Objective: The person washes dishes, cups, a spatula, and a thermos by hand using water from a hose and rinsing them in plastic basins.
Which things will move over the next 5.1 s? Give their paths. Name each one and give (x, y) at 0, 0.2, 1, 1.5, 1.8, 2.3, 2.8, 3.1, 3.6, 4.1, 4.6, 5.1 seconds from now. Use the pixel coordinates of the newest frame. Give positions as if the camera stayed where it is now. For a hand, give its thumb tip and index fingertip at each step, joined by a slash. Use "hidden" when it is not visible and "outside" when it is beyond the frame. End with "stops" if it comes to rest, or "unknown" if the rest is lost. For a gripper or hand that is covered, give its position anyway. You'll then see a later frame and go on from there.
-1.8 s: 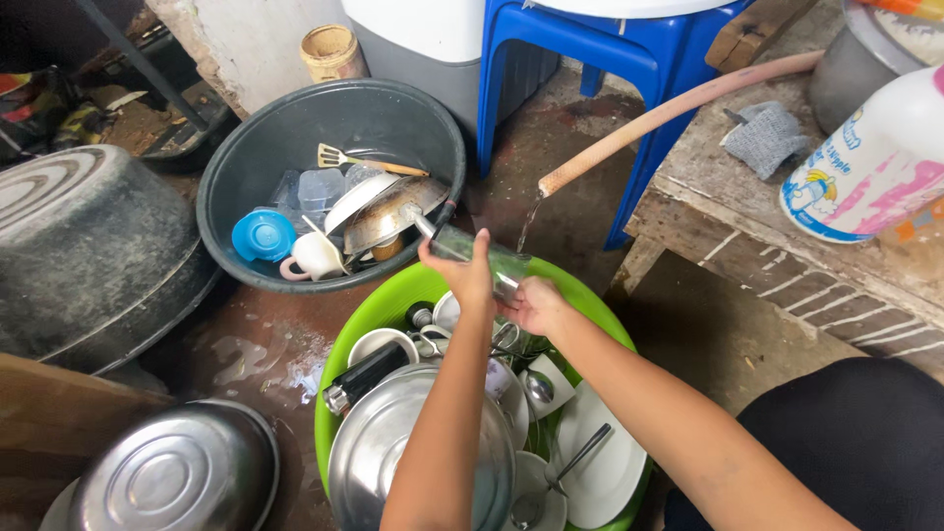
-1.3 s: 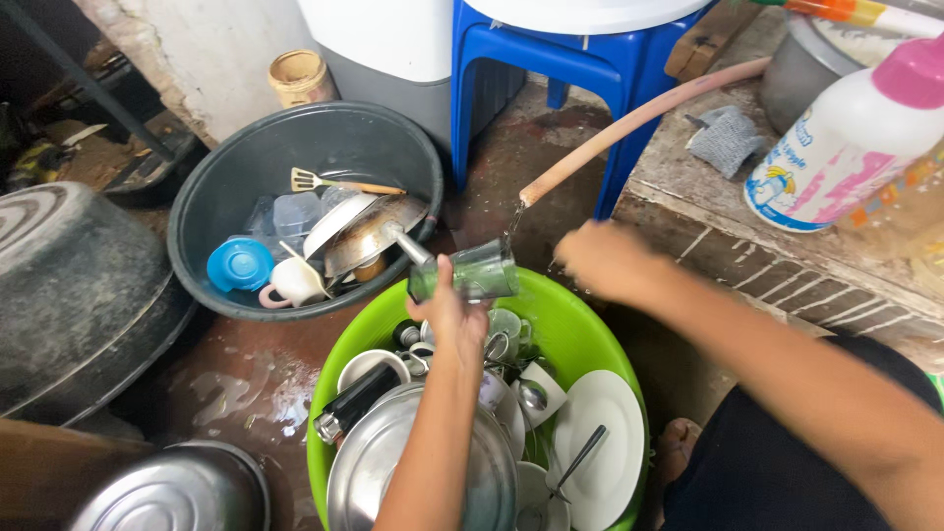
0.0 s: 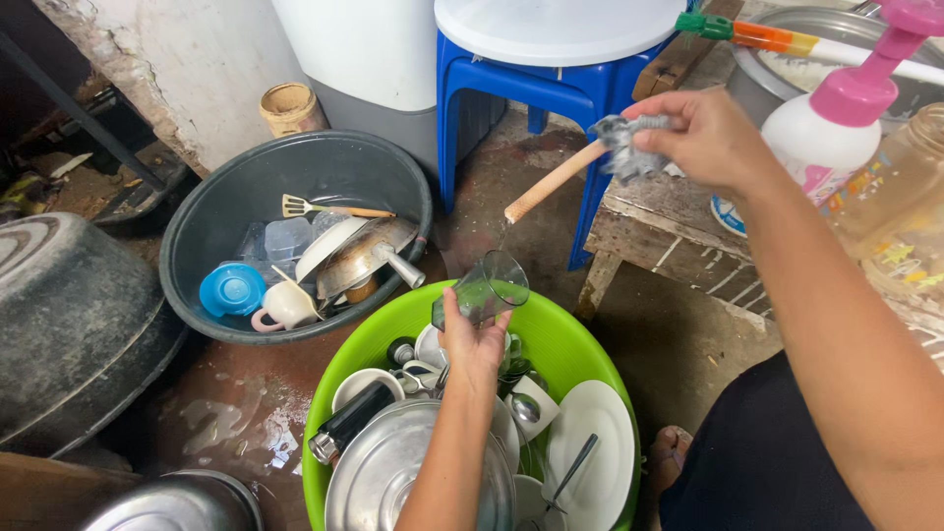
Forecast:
clear drinking glass: (484, 291) (458, 293) (447, 306) (498, 294) (495, 302) (479, 303) (483, 289) (489, 299) (479, 296) (459, 294) (434, 314) (377, 322)
grey scouring cloth: (634, 145) (605, 167) (522, 268) (644, 140) (620, 135) (489, 312) (474, 298) (479, 306) (455, 290) (433, 280) (410, 319) (350, 325)
left hand: (448, 289)/(453, 296) (421, 294)/(433, 292) (417, 302)/(410, 322) (465, 294)/(478, 291) (460, 296)/(463, 301) (453, 276)/(455, 277) (426, 282)/(454, 276) (427, 277)/(466, 275) (441, 272)/(471, 270) (445, 278)/(448, 280) (383, 293)/(408, 288) (330, 306)/(362, 293)
right hand: (637, 144)/(628, 121) (605, 166)/(596, 148) (518, 270)/(525, 274) (662, 164)/(666, 166) (636, 146)/(635, 133) (513, 345)/(489, 324) (511, 333)/(494, 309) (504, 329)/(495, 311) (481, 324)/(466, 311) (445, 310)/(429, 300) (410, 335)/(392, 331) (361, 337)/(346, 326)

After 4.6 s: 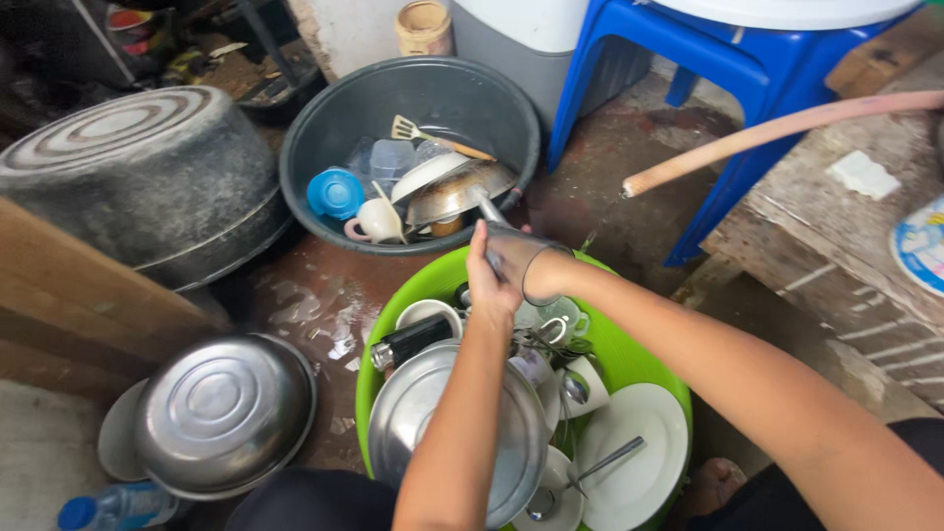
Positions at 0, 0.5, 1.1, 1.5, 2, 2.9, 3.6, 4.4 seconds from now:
clear drinking glass: (522, 260) (466, 250) (457, 255) (456, 244) (472, 248) (462, 233) (496, 246) (475, 242)
grey scouring cloth: (499, 255) (443, 245) (422, 241) (433, 262) (552, 221) hidden (512, 270) (494, 280)
left hand: (479, 224)/(504, 226) (428, 221)/(459, 218) (439, 232)/(447, 234) (418, 232)/(439, 239) (484, 244)/(456, 218) (460, 219)/(488, 222) (471, 229)/(465, 220) (485, 246)/(492, 249)
right hand: (493, 272)/(477, 263) (447, 260)/(436, 246) (443, 272)/(429, 259) (445, 269)/(451, 254) (570, 191)/(561, 190) (481, 257)/(469, 242) (507, 221)/(514, 193) (508, 224)/(506, 238)

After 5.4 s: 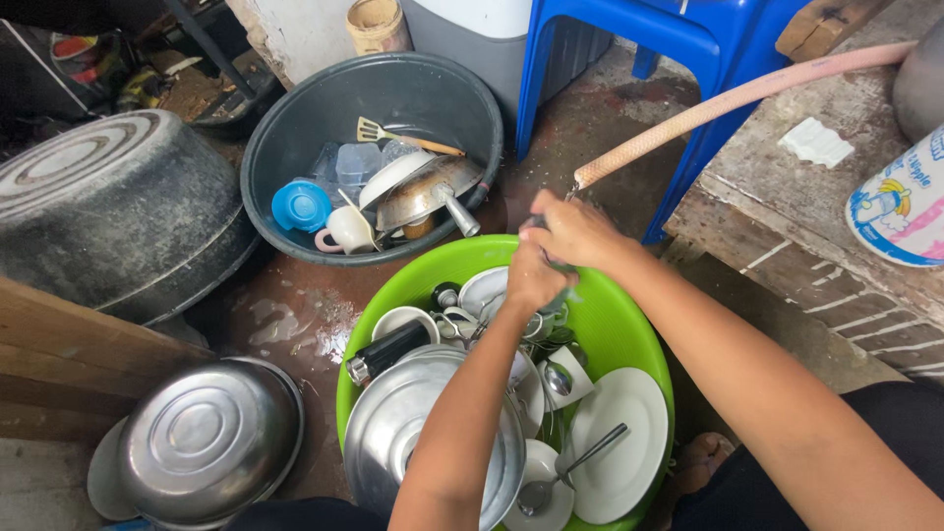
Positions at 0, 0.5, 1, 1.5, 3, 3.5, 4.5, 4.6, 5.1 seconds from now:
clear drinking glass: (546, 265) (534, 265) (519, 256) (518, 244) (529, 254) (520, 239) (550, 263) (551, 264) (527, 235)
left hand: (573, 270)/(540, 223) (529, 294)/(528, 247) (522, 275)/(508, 235) (483, 221)/(496, 224) (518, 230)/(502, 214) (478, 221)/(490, 226) (526, 223)/(558, 229) (525, 219)/(560, 223) (531, 221)/(548, 222)
right hand: (525, 232)/(539, 209) (541, 262)/(546, 257) (559, 229)/(554, 244) (521, 269)/(521, 254) (561, 218)/(547, 241) (513, 280)/(518, 268) (540, 222)/(535, 228) (535, 220)/(528, 207) (532, 231)/(536, 233)

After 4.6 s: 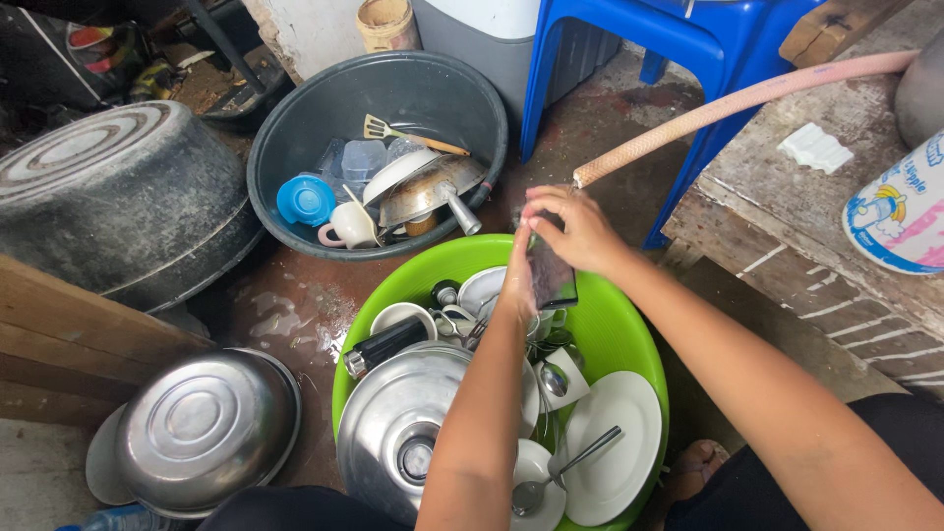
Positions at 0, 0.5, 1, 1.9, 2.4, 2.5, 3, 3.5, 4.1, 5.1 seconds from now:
clear drinking glass: (550, 265) (527, 237) (518, 225) (540, 273) (541, 270) (537, 268) (516, 243) (499, 237) (528, 234) (527, 222)
left hand: (525, 220)/(561, 225) (532, 224)/(549, 225) (516, 213)/(550, 211) (568, 268)/(553, 234) (550, 290)/(556, 259) (549, 286)/(556, 261) (482, 217)/(488, 225) (517, 217)/(489, 222) (492, 217)/(517, 221) (530, 204)/(555, 210)
right hand: (535, 221)/(528, 209) (532, 232)/(535, 234) (529, 252)/(519, 236) (528, 220)/(554, 234) (531, 232)/(558, 245) (530, 226)/(563, 238) (518, 272)/(511, 262) (550, 211)/(535, 224) (529, 237)/(532, 239) (528, 251)/(530, 247)

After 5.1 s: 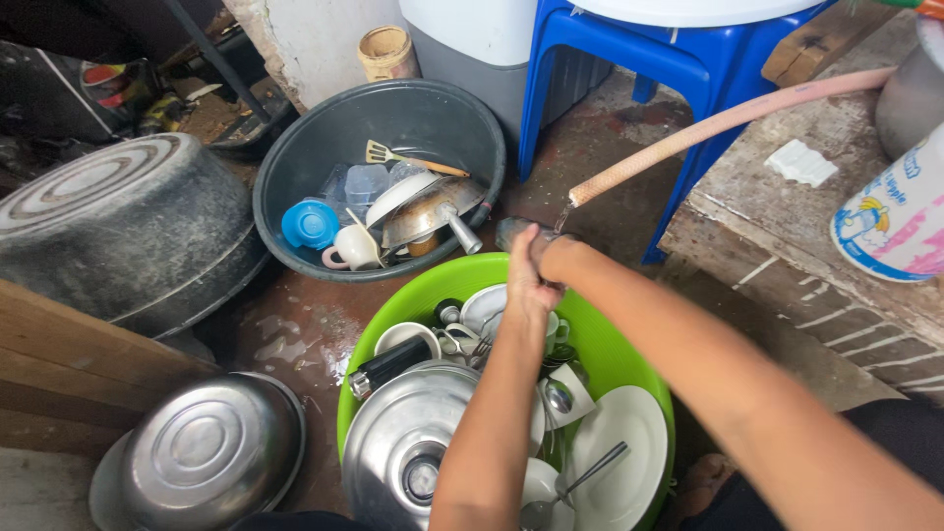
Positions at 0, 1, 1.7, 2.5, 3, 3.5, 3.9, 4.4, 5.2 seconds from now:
clear drinking glass: (527, 240) (527, 247) (513, 266) (534, 273) (543, 287) (531, 261) (515, 249) (538, 267) (519, 295)
left hand: (528, 223)/(553, 228) (525, 232)/(542, 230) (521, 239)/(497, 237) (557, 291)/(520, 242) (538, 251)/(553, 261) (547, 296)/(559, 227) (538, 290)/(552, 219) (545, 308)/(517, 231) (502, 268)/(489, 247)
right hand: (528, 268)/(530, 264) (522, 241)/(520, 251) (567, 250)/(555, 266) (528, 228)/(541, 251) (539, 229)/(535, 230) (573, 290)/(558, 272) (542, 277)/(535, 273) (531, 273)/(548, 220) (525, 261)/(541, 248)

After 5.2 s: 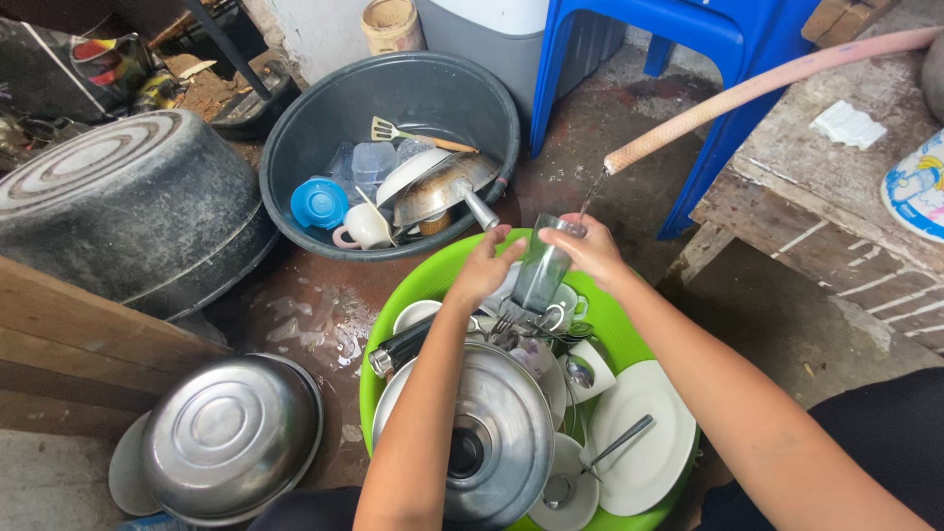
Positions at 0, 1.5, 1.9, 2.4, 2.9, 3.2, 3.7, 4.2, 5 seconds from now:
clear drinking glass: (544, 265) (360, 219) (376, 218) stops
pale green mug: (562, 307) (557, 299) (569, 297) (573, 236) (567, 206) (570, 219) (560, 226) (560, 235) (554, 214)
left hand: (521, 241)/(505, 220) (372, 216)/(324, 210) (495, 248)/(485, 232) (583, 250)/(557, 208) (530, 197)/(554, 199) (533, 196)/(569, 202) (544, 207)/(563, 208) (526, 211)/(557, 220) (534, 204)/(528, 197)
right hand: (545, 233)/(558, 221) (568, 307)/(568, 310) (569, 269)/(569, 277) (579, 199)/(568, 208) (547, 211)/(561, 224) (560, 264)/(558, 247) (542, 229)/(540, 230) (542, 270)/(547, 267) (548, 202)/(553, 220)

